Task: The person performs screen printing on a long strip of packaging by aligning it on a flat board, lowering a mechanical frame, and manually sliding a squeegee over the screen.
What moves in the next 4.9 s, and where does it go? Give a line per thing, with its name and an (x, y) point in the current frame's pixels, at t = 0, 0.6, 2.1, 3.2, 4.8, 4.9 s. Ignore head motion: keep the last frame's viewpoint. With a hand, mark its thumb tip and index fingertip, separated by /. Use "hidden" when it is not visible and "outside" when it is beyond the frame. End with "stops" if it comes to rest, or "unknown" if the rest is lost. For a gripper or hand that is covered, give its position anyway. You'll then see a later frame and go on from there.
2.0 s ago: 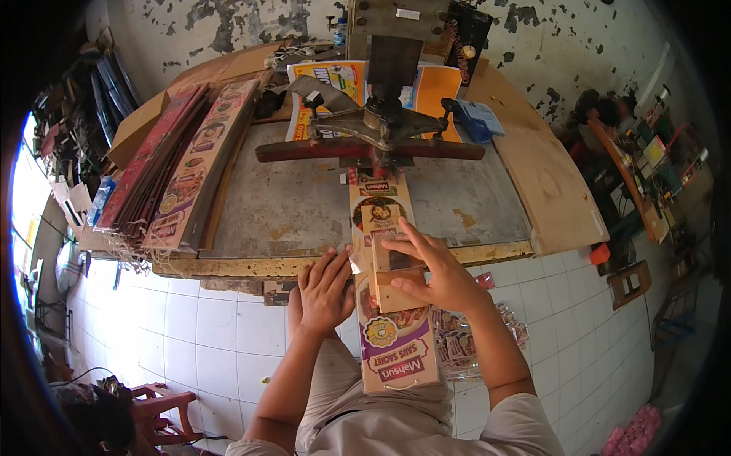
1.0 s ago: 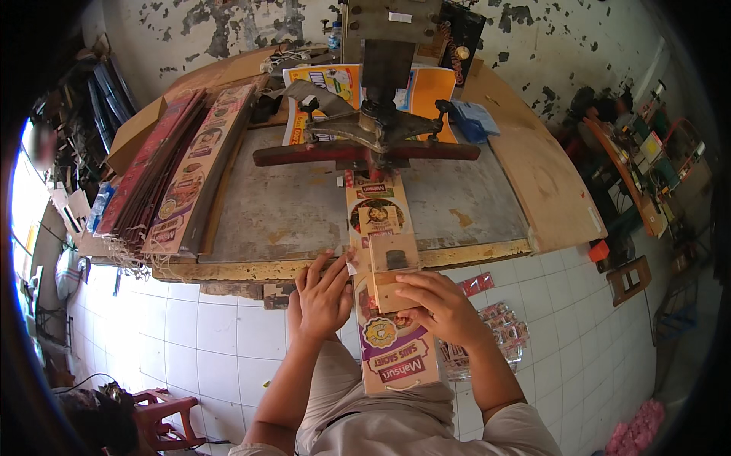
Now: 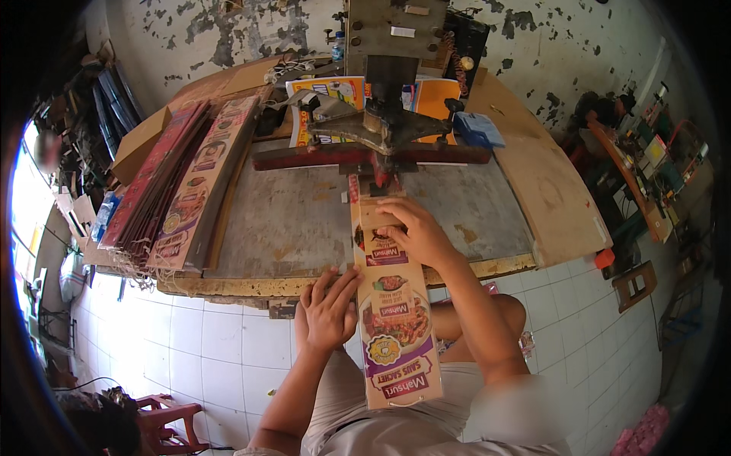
wooden block jig: (383, 212) (379, 211) (384, 212) (521, 230) stops
right hand: (381, 232)/(381, 209) (385, 232)/(383, 213) (389, 227)/(393, 209) (444, 287)/(456, 266) (446, 306)/(451, 284) (444, 311)/(449, 288)

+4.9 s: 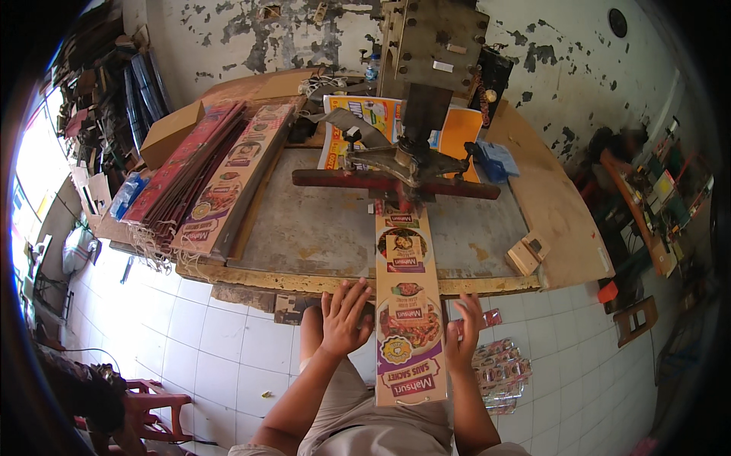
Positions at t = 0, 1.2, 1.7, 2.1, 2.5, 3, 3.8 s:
long printed Mahsuri packaging strip: (407, 296) (406, 261) (404, 268) (406, 271) (405, 272) (405, 272) (403, 266)
left hand: (365, 315)/(366, 288) (374, 300)/(380, 272) (374, 299)/(380, 269) (374, 298)/(379, 269) (374, 297)/(379, 269) (374, 297)/(379, 268) (363, 309)/(374, 280)
right hand: (451, 323)/(457, 302) (429, 301)/(438, 272) (431, 284)/(434, 264) (432, 282)/(433, 263) (431, 283)/(432, 262) (431, 283)/(433, 262) (516, 267)/(525, 250)

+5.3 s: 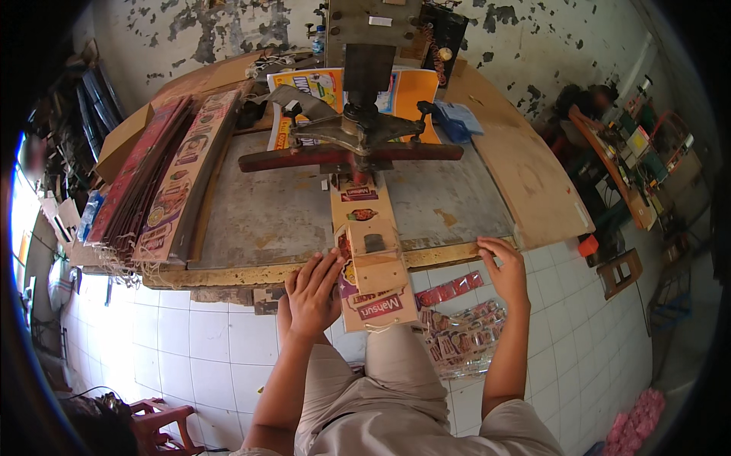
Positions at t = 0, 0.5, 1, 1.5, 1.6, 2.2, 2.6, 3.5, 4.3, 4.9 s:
clear plastic strip: hidden (484, 225) (484, 229) (477, 213) (475, 213) (494, 201) (482, 222) (413, 250) (376, 254) (373, 237)
left hand: (334, 287)/(338, 258) (331, 289)/(339, 257) (334, 288)/(338, 257) (337, 288)/(338, 258) (337, 288)/(338, 258) (335, 288)/(339, 258) (324, 290)/(320, 258) (274, 262)/(270, 252) (335, 255)/(339, 242) (331, 240)/(324, 220)
right hand: (482, 251)/(482, 242) (491, 223)/(488, 220) (478, 228)/(479, 212) (490, 226)/(488, 215) (487, 228)/(486, 216) (486, 219)/(487, 203) (469, 231)/(484, 204) (459, 240)/(463, 219) (406, 263)/(399, 221) (412, 235)/(424, 197)

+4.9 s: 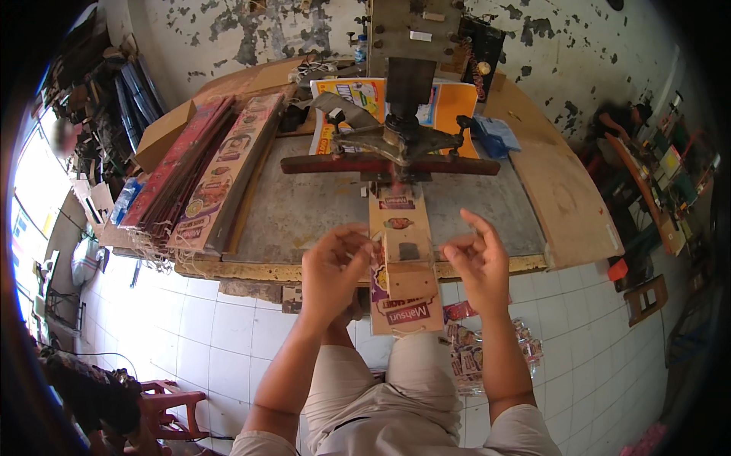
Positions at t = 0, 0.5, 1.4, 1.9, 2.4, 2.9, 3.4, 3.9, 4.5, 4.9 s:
long printed Mahsuri packaging strip: (401, 235) (401, 235) (401, 235) (401, 235) (399, 234) (395, 247) (397, 265) (401, 257) stops
wooden block jig: (409, 266) (409, 266) (409, 266) (409, 266) (409, 269) (422, 259) (401, 236) (396, 206) stops
left hand: (366, 245)/(362, 225) (367, 239)/(359, 214) (380, 275)/(386, 256) (383, 271)/(386, 257) (364, 276)/(363, 256) (372, 271)/(371, 251) (370, 272)/(374, 253) stops
right hand: (445, 247)/(460, 210) (436, 239)/(445, 207) (431, 267)/(429, 253) (431, 268)/(430, 253) (422, 306)/(421, 284) (431, 301)/(430, 276) (414, 267)/(409, 247) (405, 222)/(400, 206) (409, 226)/(404, 210) (411, 226)/(406, 210)

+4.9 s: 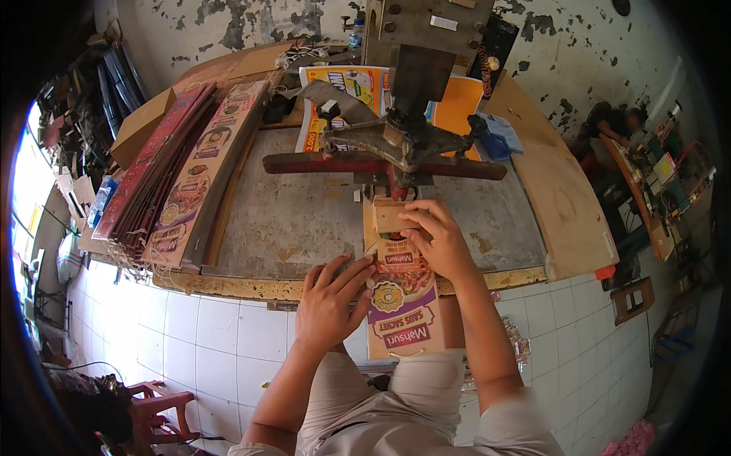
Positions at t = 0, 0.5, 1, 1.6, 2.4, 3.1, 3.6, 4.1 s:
wooden block jig: (395, 215) (396, 215) (396, 215) (396, 215) (396, 215) (397, 214) (420, 269) (516, 245)
left hand: (364, 292)/(369, 268) (353, 235)/(359, 218) (349, 218)/(358, 199) (348, 219)/(359, 199) (351, 219)/(360, 195) (357, 238)/(368, 210) (343, 294)/(352, 272) (340, 302)/(335, 278)
right hand: (408, 234)/(404, 217) (423, 223)/(430, 211) (420, 225)/(418, 205) (418, 225)/(419, 204) (420, 224)/(421, 204) (420, 223)/(420, 208) (437, 298)/(448, 279) (513, 271)/(525, 263)

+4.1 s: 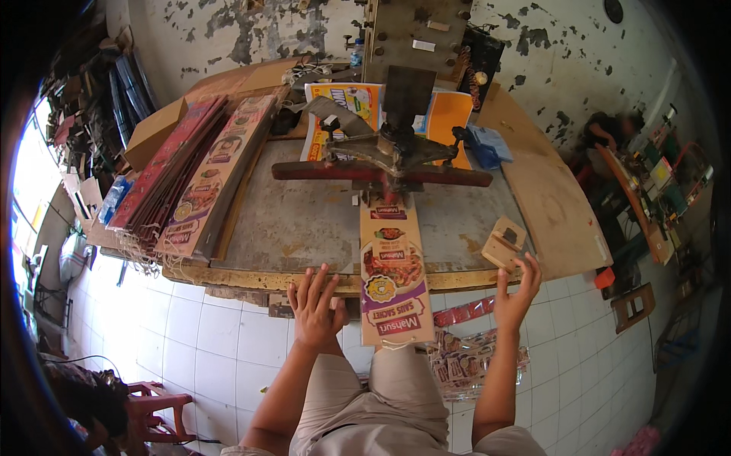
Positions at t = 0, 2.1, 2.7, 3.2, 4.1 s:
long printed Mahsuri packaging strip: (394, 262) (379, 257) (392, 240) (384, 235) (386, 209)
left hand: (338, 300)/(333, 277) (333, 245)/(331, 229) (362, 158)/(360, 148) (361, 130)/(367, 131) (373, 127)/(378, 125)
right hand: (502, 271)/(513, 263) (394, 346)/(407, 307) (395, 340)/(404, 299) (404, 348)/(410, 305) (403, 305)/(411, 268)

